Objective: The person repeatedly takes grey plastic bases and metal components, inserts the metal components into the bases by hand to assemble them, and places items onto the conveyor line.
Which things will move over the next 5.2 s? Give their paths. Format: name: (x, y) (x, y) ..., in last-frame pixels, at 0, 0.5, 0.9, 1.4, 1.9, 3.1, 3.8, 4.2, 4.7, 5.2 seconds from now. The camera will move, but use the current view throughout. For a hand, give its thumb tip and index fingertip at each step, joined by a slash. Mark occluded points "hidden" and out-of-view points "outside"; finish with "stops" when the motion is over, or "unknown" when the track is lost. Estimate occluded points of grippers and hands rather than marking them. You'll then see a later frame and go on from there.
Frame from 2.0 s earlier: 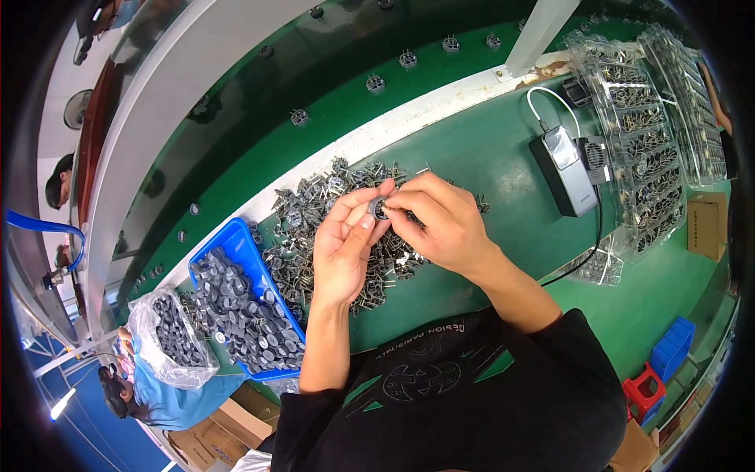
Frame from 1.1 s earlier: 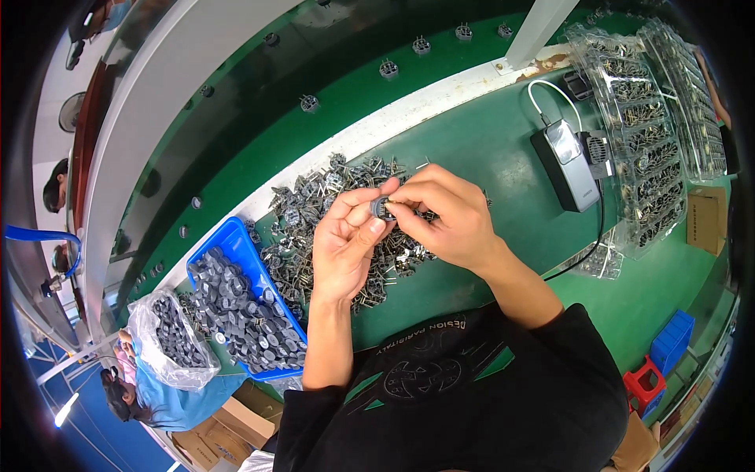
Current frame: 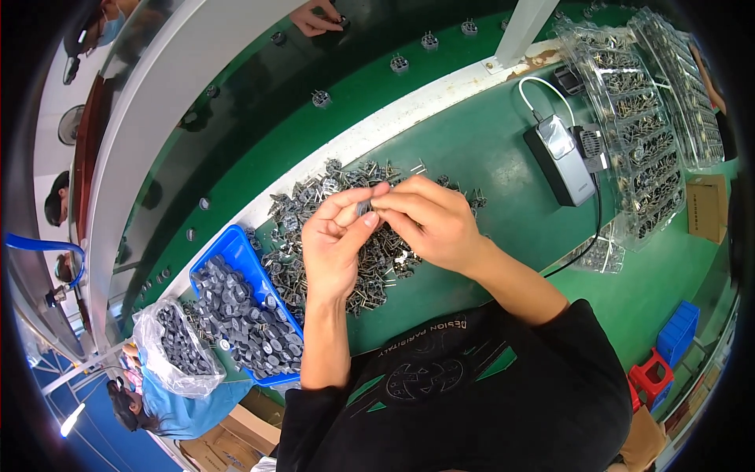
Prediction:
grey plastic base: (365, 209) (248, 159) (316, 106) stops
pronged metal component: (369, 206) (249, 157) (315, 102) stops
grey plastic base: (204, 203) (204, 203) (204, 203) (259, 199) (344, 238) (258, 154) stops
pronged metal component: hidden hidden hidden (391, 180) (358, 233) (260, 148) stops
grey plastic base: (190, 234) (190, 234) (190, 234) (190, 234) (190, 234) (210, 215) (358, 230) (370, 240) (371, 233) (357, 229)
pronged metal component: hidden hidden hidden hidden hidden hidden (376, 218) (379, 237) (378, 230) (361, 226)
left hand: (367, 215)/(366, 189) (253, 149)/(250, 146) (215, 183)/(206, 175) (281, 203)/(263, 184) (377, 244)/(355, 218) (210, 217)/(202, 205) (360, 249)/(358, 208) (374, 255)/(376, 212) (379, 250)/(377, 206) (345, 235)/(349, 208)
right hand: (387, 206)/(383, 195) (402, 165)/(389, 160) (417, 159)/(411, 155) (397, 181)/(395, 170) (366, 231)/(363, 222) (421, 165)/(413, 156) (384, 223)/(380, 212) (380, 236)/(375, 229) (378, 231)/(374, 224) (389, 210)/(373, 201)

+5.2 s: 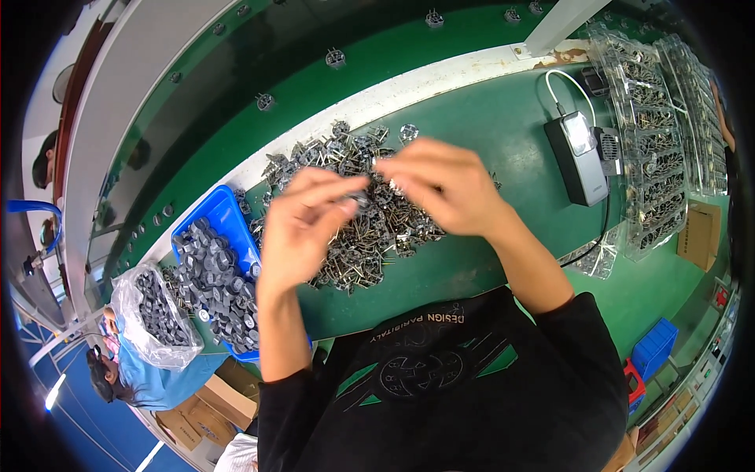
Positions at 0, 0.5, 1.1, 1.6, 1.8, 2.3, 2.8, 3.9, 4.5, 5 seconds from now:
grey plastic base: (357, 201) (216, 148) (298, 78) stops
pronged metal component: (360, 198) (328, 135) (298, 75) stops
grey plastic base: hidden hidden (237, 277) (198, 269) (266, 249) (369, 222) (370, 217) (222, 127) (255, 92) (255, 92)
pronged metal component: hidden hidden hidden (467, 127) (436, 144) (416, 202) (373, 217) (223, 124) (255, 88) (255, 88)
grey plastic base: hidden hidden hidden (220, 278) (271, 266) (346, 235) (354, 230) hidden (206, 147) (362, 216)
pronged metal component: hidden hidden hidden hidden hidden hidden hidden hidden (430, 135) (372, 209)
left hand: (346, 207)/(354, 176) (220, 140)/(218, 133) (258, 273)/(250, 255) (221, 245)/(224, 232) (279, 231)/(290, 207) (385, 234)/(374, 202) (389, 227)/(380, 190) (234, 126)/(234, 116) (214, 140)/(222, 128) (367, 236)/(348, 198)
right hand: (399, 183)/(383, 171) (415, 140)/(405, 131) (428, 153)/(430, 139) (436, 138)/(443, 141) (433, 155)/(413, 147) (412, 203)/(392, 196) (392, 214)/(384, 202) (407, 133)/(405, 123) (417, 138)/(419, 131) (388, 203)/(389, 193)

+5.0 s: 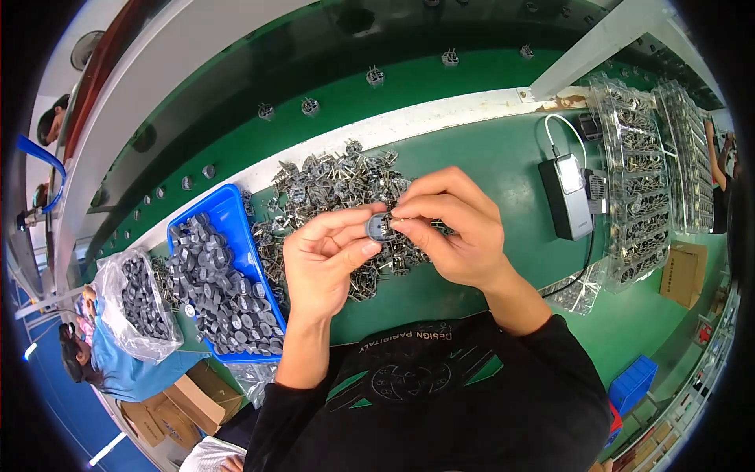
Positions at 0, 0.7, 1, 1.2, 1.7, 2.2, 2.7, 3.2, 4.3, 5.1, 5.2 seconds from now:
grey plastic base: (379, 227) (385, 221) (289, 141) (269, 126) (288, 125) stops
pronged metal component: (390, 221) (386, 219) (292, 138) (271, 125) (288, 121) stops
grey plastic base: (209, 171) (209, 171) (209, 171) (209, 171) (221, 161) (229, 172) (371, 219) (386, 225) (280, 125) stops
pronged metal component: hidden hidden hidden hidden hidden (393, 203) (382, 216) (387, 224) (280, 121) stops
grey plastic base: (186, 183) (186, 183) (186, 183) (186, 183) (186, 183) (186, 183) (186, 183) (186, 183) hidden (323, 187) (349, 206)
pronged metal component: hidden hidden hidden hidden hidden hidden hidden hidden hidden (418, 201) (403, 208)
left hand: (374, 249)/(362, 211) (383, 238)/(376, 207) (285, 144)/(280, 133) (262, 127)/(256, 123) (231, 165)/(230, 144) (279, 174)/(276, 141) (382, 233)/(388, 195) (391, 239)/(390, 202) (233, 141)/(227, 127) (340, 204)/(327, 168) (370, 223)/(355, 187)
right hand: (399, 220)/(403, 210) (400, 226)/(391, 215) (448, 169)/(437, 155) (440, 181)/(437, 175) (448, 172)/(447, 163) (427, 200)/(418, 187) (398, 217)/(397, 203) (395, 222)/(393, 214) (475, 170)/(461, 154) (424, 204)/(419, 192) (413, 214)/(411, 201)

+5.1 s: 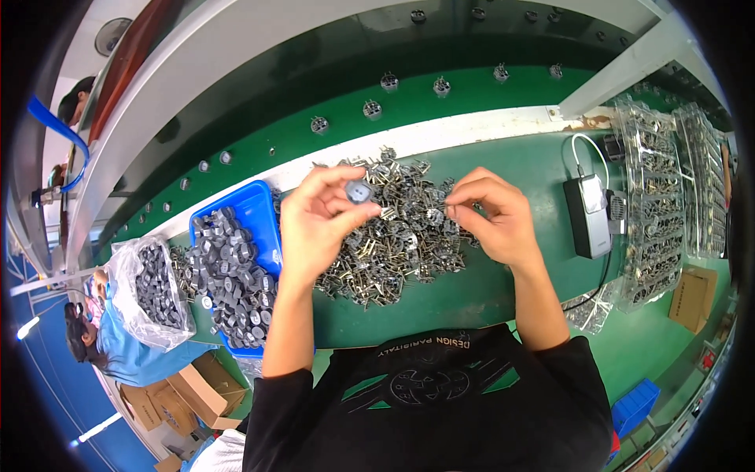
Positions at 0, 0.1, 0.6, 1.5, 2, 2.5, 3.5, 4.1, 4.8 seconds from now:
grey plastic base: (359, 191) (384, 211) (422, 238) (297, 122) (315, 120) stops
pronged metal component: (446, 210) (433, 217) (427, 236) (302, 120) (316, 116) stops
grey plastic base: (224, 157) (224, 157) (224, 157) (224, 157) (238, 150) (248, 146) (423, 229) (296, 133) (317, 123)
pronged metal component: hidden hidden hidden hidden hidden (478, 185) (422, 227) (299, 132) (318, 120)
grey plastic base: (203, 165) (203, 165) (203, 165) (203, 165) (203, 165) (203, 165) (203, 165) (230, 151) (250, 141)
left hand: (371, 209)/(361, 172) (400, 230)/(387, 193) (437, 248)/(412, 220) (287, 123)/(284, 118) (250, 138)/(248, 124) (252, 150)/(246, 136) (416, 243)/(415, 207) (288, 132)/(288, 127) (256, 145)/(251, 130)
right hand: (452, 214)/(449, 202) (442, 223)/(442, 210) (430, 236)/(436, 229) (484, 199)/(479, 188) (479, 191)/(478, 185) (470, 187)/(474, 180) (423, 225)/(427, 219) (486, 204)/(480, 184) (495, 188)/(478, 182)

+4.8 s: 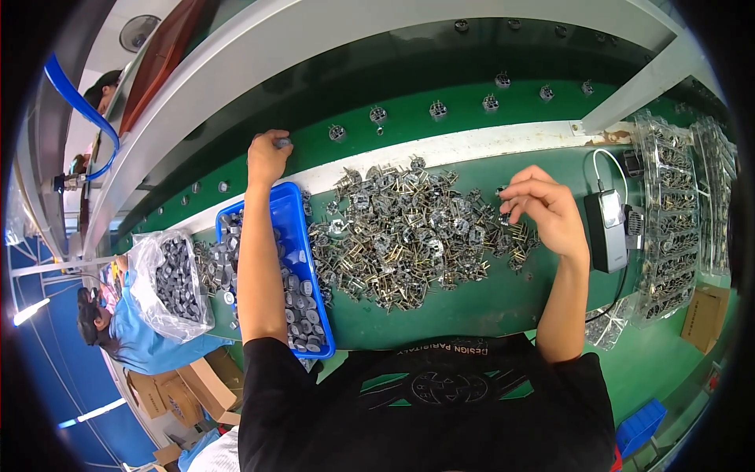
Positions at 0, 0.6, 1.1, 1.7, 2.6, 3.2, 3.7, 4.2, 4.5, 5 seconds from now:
grey plastic base: (282, 143) (431, 213) (471, 229) (399, 172) (391, 129) stops
pronged metal component: (501, 191) (502, 195) (478, 227) (403, 170) (391, 125) stops
grey plastic base: (223, 186) (223, 186) (223, 186) (223, 186) (282, 149) (432, 229) (437, 241) (433, 229) (321, 138) (334, 132)
pronged metal component: hidden hidden hidden hidden (490, 198) (445, 229) (435, 241) (434, 229) (323, 137) (335, 128)
left hand: (288, 146)/(283, 132) (425, 232)/(423, 196) (454, 248)/(455, 214) (377, 174)/(381, 157) (286, 154)/(279, 136) (424, 247)/(441, 215) (433, 257)/(450, 225) (427, 241)/(445, 216) (318, 140)/(320, 128) (263, 149)/(261, 137)
right hand: (519, 200)/(504, 194) (494, 202)/(486, 178) (463, 228)/(465, 221) (503, 196)/(494, 182) (499, 200)/(502, 195) (458, 232)/(464, 224) (451, 239)/(456, 234) (456, 236)/(455, 222) (522, 202)/(515, 191) (508, 214)/(510, 208)

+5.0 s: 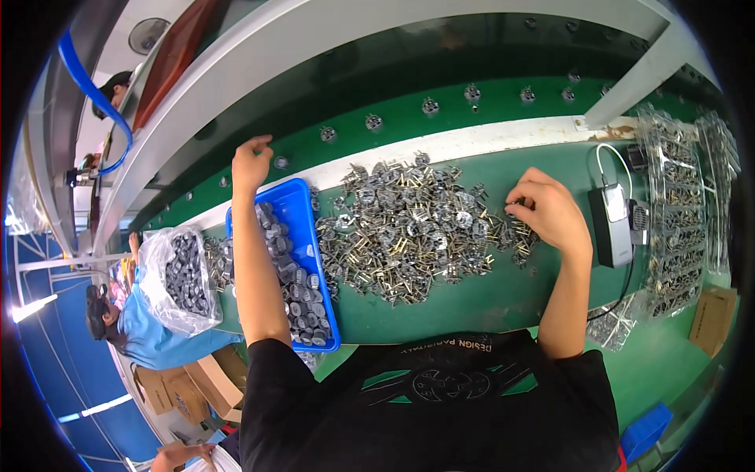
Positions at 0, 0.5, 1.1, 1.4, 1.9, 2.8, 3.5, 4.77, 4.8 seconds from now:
grey plastic base: (281, 162) (287, 148) (447, 225) (451, 228) (320, 139) stops
pronged metal component: (511, 209) (515, 182) (453, 224) (451, 227) (322, 137) (316, 136) stops
grey plastic base: hidden (250, 161) (250, 161) (250, 161) (257, 158) (268, 152) (407, 226) (333, 204) (332, 197)
pronged metal component: hidden hidden hidden hidden hidden (502, 179) (469, 207) (340, 201) (338, 195)
left hand: (272, 147)/(271, 136) (298, 157)/(292, 143) (448, 242)/(444, 211) (450, 243)/(446, 211) (309, 138)/(306, 132) (277, 155)/(266, 141) (423, 235)/(409, 206) (344, 209)/(349, 191) (339, 201)/(344, 184)
right hand: (513, 209)/(514, 202) (518, 183)/(520, 172) (456, 226)/(459, 217) (453, 227)/(455, 220) (512, 204)/(511, 192) (508, 182)/(506, 169) (472, 211)/(477, 208) (505, 197)/(493, 184) (502, 197)/(491, 184)

